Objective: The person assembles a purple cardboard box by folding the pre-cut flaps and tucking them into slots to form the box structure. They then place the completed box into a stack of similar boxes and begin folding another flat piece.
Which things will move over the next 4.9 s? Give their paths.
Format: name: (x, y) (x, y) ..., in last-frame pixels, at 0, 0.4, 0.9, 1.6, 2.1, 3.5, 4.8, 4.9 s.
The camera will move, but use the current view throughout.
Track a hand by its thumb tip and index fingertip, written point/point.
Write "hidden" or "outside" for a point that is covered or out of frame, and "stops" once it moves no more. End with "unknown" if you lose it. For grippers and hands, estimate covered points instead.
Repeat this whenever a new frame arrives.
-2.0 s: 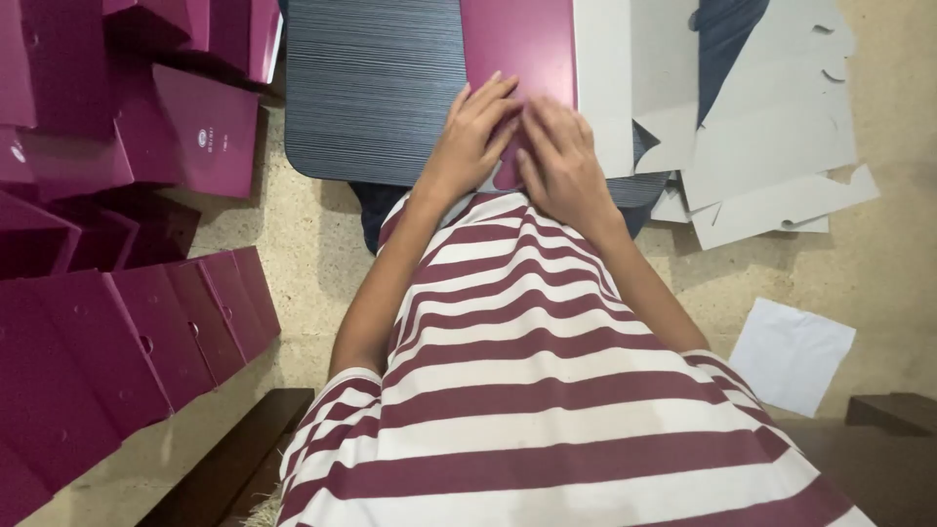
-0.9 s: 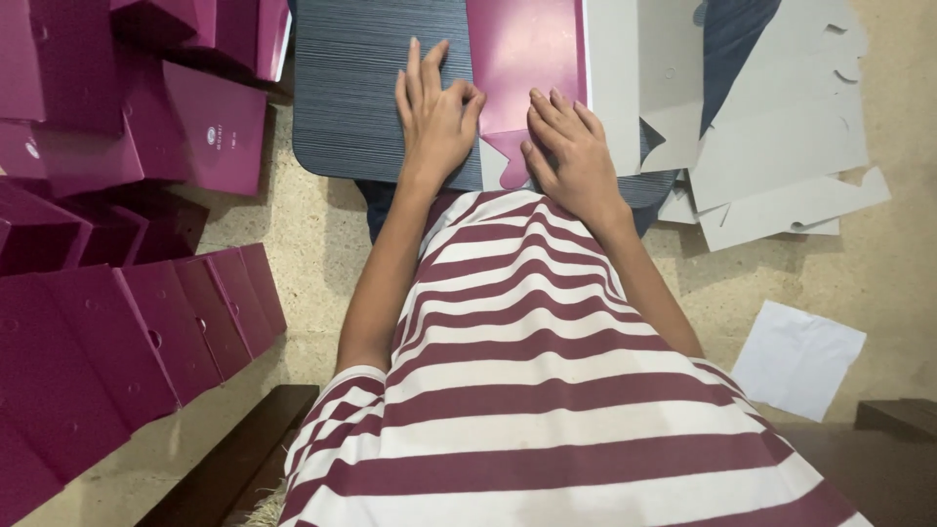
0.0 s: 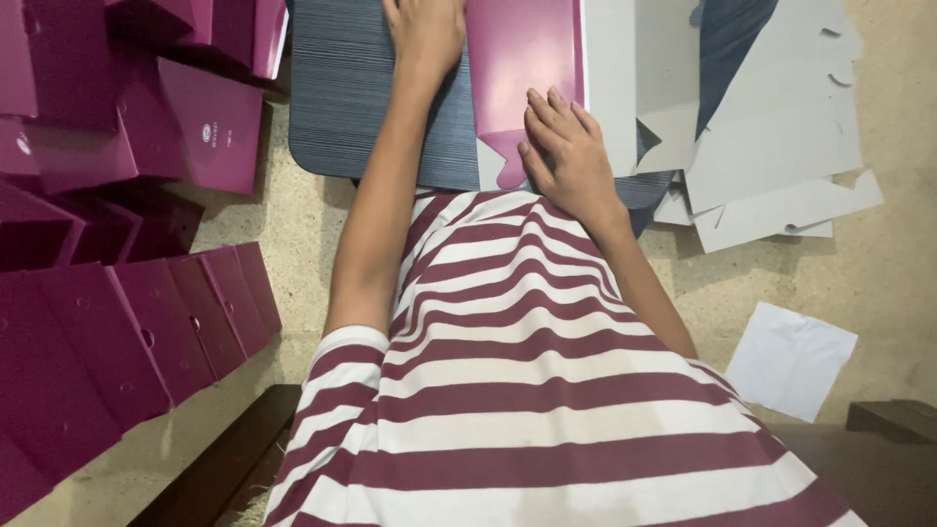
purple and grey cardboard box blank: (565, 73) (566, 78) (573, 49) (562, 43) (508, 53) (417, 44) (427, 41) (420, 35)
right hand: (522, 144)/(522, 112) (521, 143)/(521, 111) (556, 118)/(556, 89) (506, 208)/(489, 195) (644, 144)/(632, 127) (576, 113)/(561, 132) (553, 117)/(540, 137) (544, 113)/(530, 134)

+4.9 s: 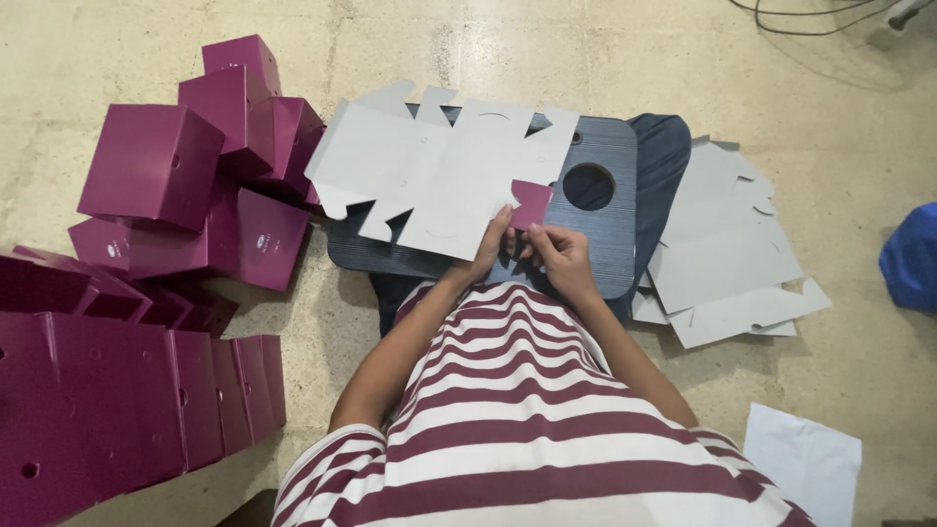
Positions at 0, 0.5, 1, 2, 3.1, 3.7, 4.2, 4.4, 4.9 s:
purple and grey cardboard box blank: (442, 173) (445, 173) (447, 162) (449, 174) (453, 160) (458, 163) (473, 156) (467, 160) (480, 161)
left hand: (510, 199)/(515, 232) (511, 202)/(513, 242) (514, 204)/(517, 239) (518, 207)/(518, 244) (512, 207)/(524, 226) (525, 223)/(525, 247) (524, 216)/(524, 246) stops
right hand: (532, 224)/(523, 240) (528, 220)/(517, 251) (528, 220)/(514, 260) (525, 216)/(519, 244) (564, 205)/(545, 229) (533, 220)/(525, 238) (537, 223)/(528, 248) (531, 223)/(526, 246) (541, 219)/(531, 245)

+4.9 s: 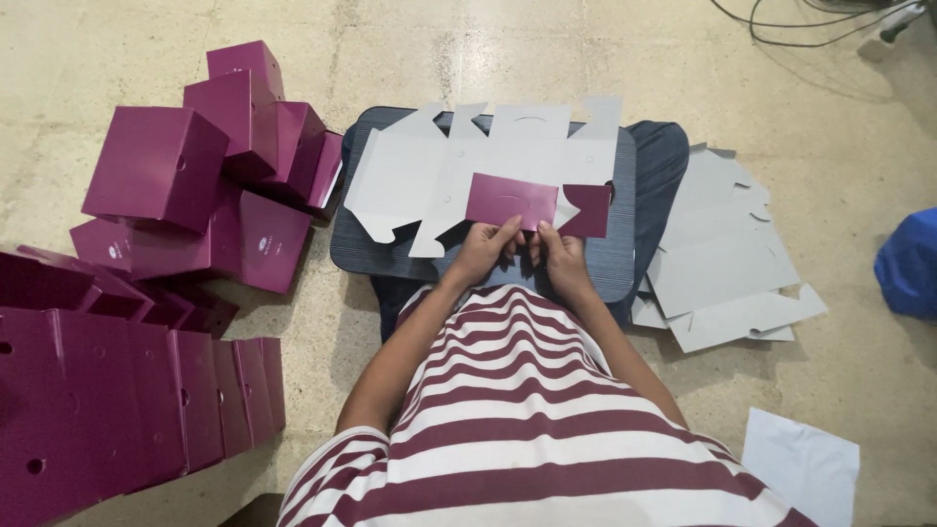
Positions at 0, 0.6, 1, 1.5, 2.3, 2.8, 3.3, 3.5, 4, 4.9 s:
purple and grey cardboard box blank: (480, 165) (486, 163) (487, 164) (495, 169) (507, 168) (515, 172) (525, 173) (525, 174) (533, 172) (540, 176)
left hand: (519, 220)/(521, 247) (526, 221)/(525, 248) (511, 212)/(522, 238) (508, 210)/(519, 237) (510, 206)/(521, 233) (529, 217)/(529, 238) (513, 238)/(526, 235) (509, 214)/(527, 227) (521, 223)/(522, 251) (523, 213)/(527, 236)

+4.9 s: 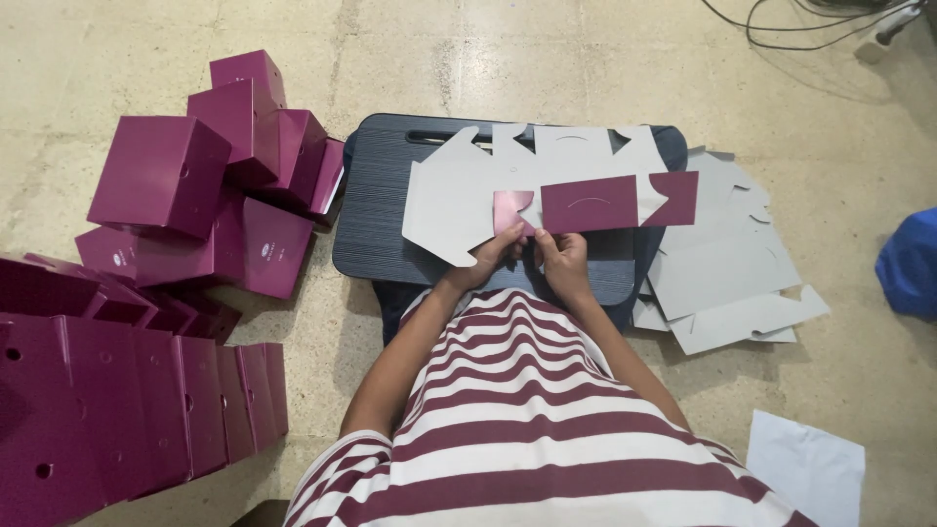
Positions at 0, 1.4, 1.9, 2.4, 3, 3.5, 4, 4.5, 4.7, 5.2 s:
purple and grey cardboard box blank: (539, 181) (550, 181) (558, 175) (569, 176) (563, 173) (564, 176) (576, 173) stops
left hand: (522, 218)/(527, 241) (530, 229)/(528, 245) (533, 231)/(530, 240) (525, 225)/(532, 239) (512, 221)/(521, 234) (518, 234)/(519, 257) (522, 229)/(523, 260) stops
right hand: (538, 230)/(535, 253) (534, 228)/(527, 259) (547, 227)/(535, 254) (557, 219)/(544, 242) (541, 223)/(534, 248) (523, 236)/(517, 236) (538, 227)/(534, 241) (537, 225)/(529, 240) (545, 221)/(536, 238) (545, 221)/(532, 239)

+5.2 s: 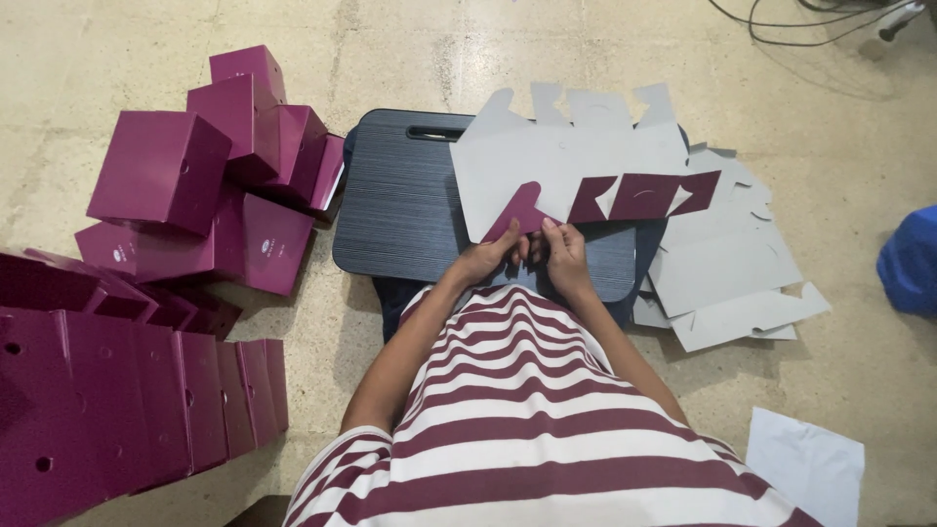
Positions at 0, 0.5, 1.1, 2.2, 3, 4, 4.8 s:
purple and grey cardboard box blank: (580, 164) (581, 164) (586, 167) (589, 168) (584, 163) (527, 192) (542, 182)
left hand: (517, 219)/(529, 260) (498, 210)/(532, 256) (496, 210)/(536, 251) (481, 205)/(533, 232) (426, 234)/(506, 204) (453, 206)/(500, 192) (473, 203)/(518, 201)
right hand: (547, 218)/(533, 237) (547, 217)/(534, 237) (547, 218)/(534, 237) (549, 216)/(534, 234) (560, 219)/(544, 236) (532, 229)/(558, 213) (538, 219)/(533, 224)

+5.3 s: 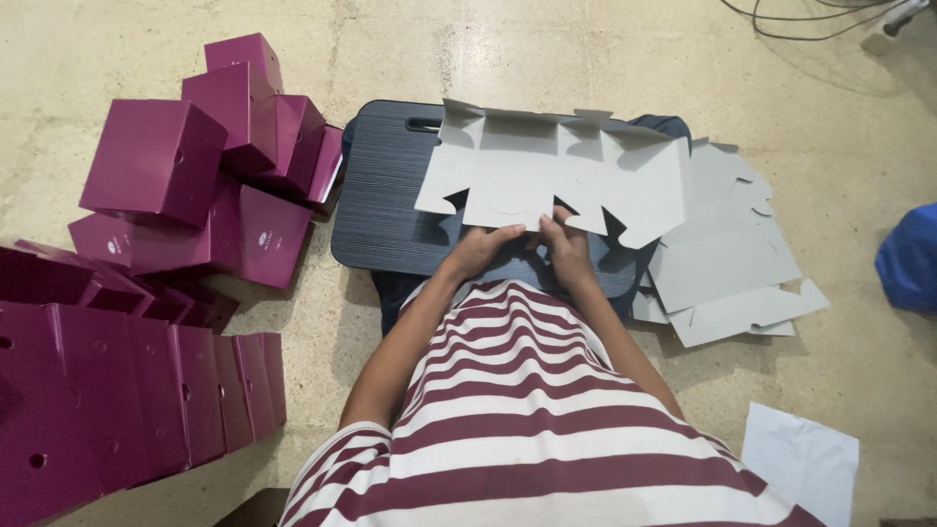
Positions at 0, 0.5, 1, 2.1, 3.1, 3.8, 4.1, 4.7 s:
purple and grey cardboard box blank: (556, 173) (586, 168) (594, 173) (614, 183) (612, 174) (611, 172) (611, 173) (600, 179)
left hand: (522, 235)/(527, 219) (490, 212)/(486, 182) (476, 186)/(466, 179) (522, 217)/(512, 192) (523, 221)/(519, 235) (522, 219)/(524, 235) (520, 217)/(524, 231) (516, 212)/(530, 215)
right hand: (544, 215)/(533, 213) (613, 207)/(585, 210) (635, 222)/(583, 215) (553, 209)/(536, 242) (526, 214)/(526, 234) (540, 211)/(529, 236) (545, 210)/(532, 237) (516, 218)/(518, 238)

